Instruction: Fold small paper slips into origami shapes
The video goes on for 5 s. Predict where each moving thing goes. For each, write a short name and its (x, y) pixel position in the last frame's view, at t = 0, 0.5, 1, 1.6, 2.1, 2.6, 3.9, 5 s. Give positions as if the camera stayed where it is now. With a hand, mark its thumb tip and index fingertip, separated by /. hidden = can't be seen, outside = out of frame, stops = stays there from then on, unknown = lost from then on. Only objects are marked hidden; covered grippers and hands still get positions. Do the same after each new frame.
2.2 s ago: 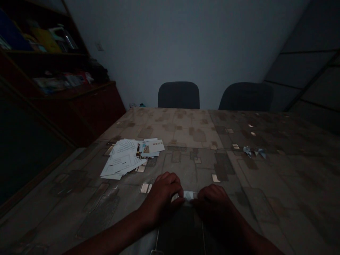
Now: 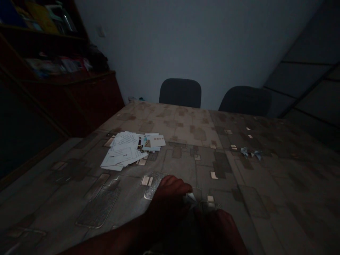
left hand: (184, 201)/(190, 199) (187, 199)/(188, 202) (184, 198)/(187, 202) (184, 200)/(187, 202) (185, 198)/(187, 199) (184, 207)/(186, 208) (180, 211)/(190, 207) unknown
right hand: (208, 225)/(194, 214) (211, 225)/(195, 210) (211, 226)/(194, 208) (212, 227)/(193, 207) (212, 227)/(195, 208) (209, 225)/(194, 208) (211, 224)/(195, 205) (198, 203)/(196, 207)

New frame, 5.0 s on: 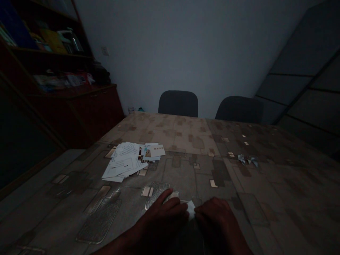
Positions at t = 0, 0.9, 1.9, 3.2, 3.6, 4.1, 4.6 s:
right hand: (199, 213)/(197, 218) (196, 211)/(195, 205) (193, 201)/(194, 203) (194, 200)/(192, 206) (195, 199)/(194, 207) (199, 215)/(199, 220) (201, 207)/(200, 215)

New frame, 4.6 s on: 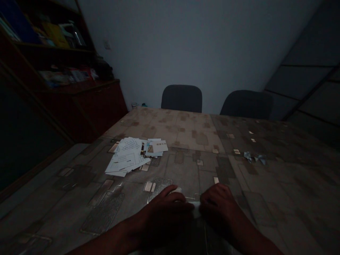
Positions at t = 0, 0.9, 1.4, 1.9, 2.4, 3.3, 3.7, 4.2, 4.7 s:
small white folded paper slip: (196, 208) (193, 207) (193, 207) (196, 195) (195, 193) stops
left hand: (182, 218)/(190, 222) (181, 216)/(190, 214) (183, 217)/(193, 212) (180, 203)/(186, 203) (188, 221)/(192, 215) (194, 229)/(196, 202) (195, 229)/(197, 201) (193, 227)/(195, 200) (183, 218)/(195, 200)
right hand: (204, 204)/(202, 212) (201, 209)/(201, 213) (201, 205)/(200, 211) (201, 197)/(202, 201) (201, 194)/(202, 198) stops

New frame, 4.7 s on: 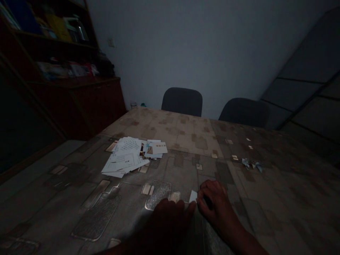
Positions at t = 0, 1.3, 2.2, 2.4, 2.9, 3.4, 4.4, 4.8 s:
left hand: (180, 223)/(193, 205) (181, 219)/(190, 204) (180, 198)/(182, 200) (188, 195)/(189, 194) (190, 201)/(190, 200) (187, 200)/(192, 195) (188, 197)/(188, 198) (186, 194)/(188, 196)
right hand: (199, 198)/(201, 202) (201, 200)/(200, 199) (196, 192)/(195, 194) (200, 190)/(199, 195) (201, 197)/(199, 198) (198, 199)/(195, 196) (198, 198)/(194, 196) (197, 201)/(195, 200)

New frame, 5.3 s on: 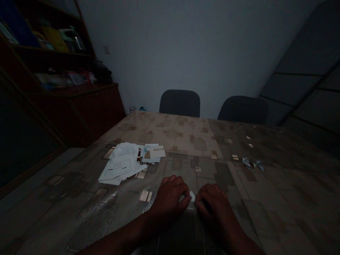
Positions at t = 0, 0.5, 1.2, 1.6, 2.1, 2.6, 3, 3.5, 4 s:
left hand: (188, 196)/(188, 198) (186, 197)/(187, 197) (187, 196)/(187, 198) (187, 197)/(187, 196) (178, 219)/(191, 205) (179, 215)/(190, 202) (176, 212)/(187, 200) (175, 214)/(188, 199) (178, 212)/(188, 199)
right hand: (198, 202)/(198, 206) (199, 200)/(198, 202) (198, 200)/(198, 203) (198, 202)/(197, 204) (198, 201)/(198, 205) (198, 203)/(197, 205) (202, 207)/(195, 204) (203, 208)/(196, 204) (204, 210)/(196, 205)

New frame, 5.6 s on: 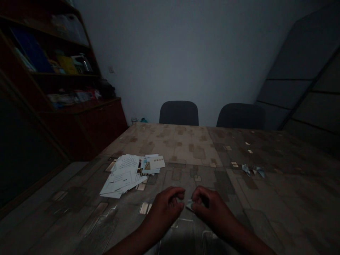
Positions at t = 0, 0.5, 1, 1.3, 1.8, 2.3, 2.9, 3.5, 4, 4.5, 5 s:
small white folded paper slip: (190, 206) (193, 198) (191, 199) (190, 198) (191, 197) (192, 204) (190, 201) (189, 204) (190, 204) (192, 209) (192, 209)
left hand: (180, 204)/(185, 194) (190, 198)/(189, 203) (189, 199)/(188, 205) (189, 198)/(187, 206) (190, 203)/(187, 209) (190, 210)/(185, 215) (189, 202)/(186, 203) (189, 201)/(185, 206) (186, 204)/(187, 208) (191, 219)/(189, 215) (188, 215)/(188, 216)
right hand: (196, 207)/(195, 206) (192, 198)/(197, 199) (192, 197)/(196, 206) (193, 195)/(196, 205) (194, 194)/(196, 201) (192, 199)/(193, 207) (191, 202)/(194, 207) (193, 200)/(194, 204) (192, 204)/(193, 208) (193, 215)/(197, 220) (194, 214)/(198, 216)

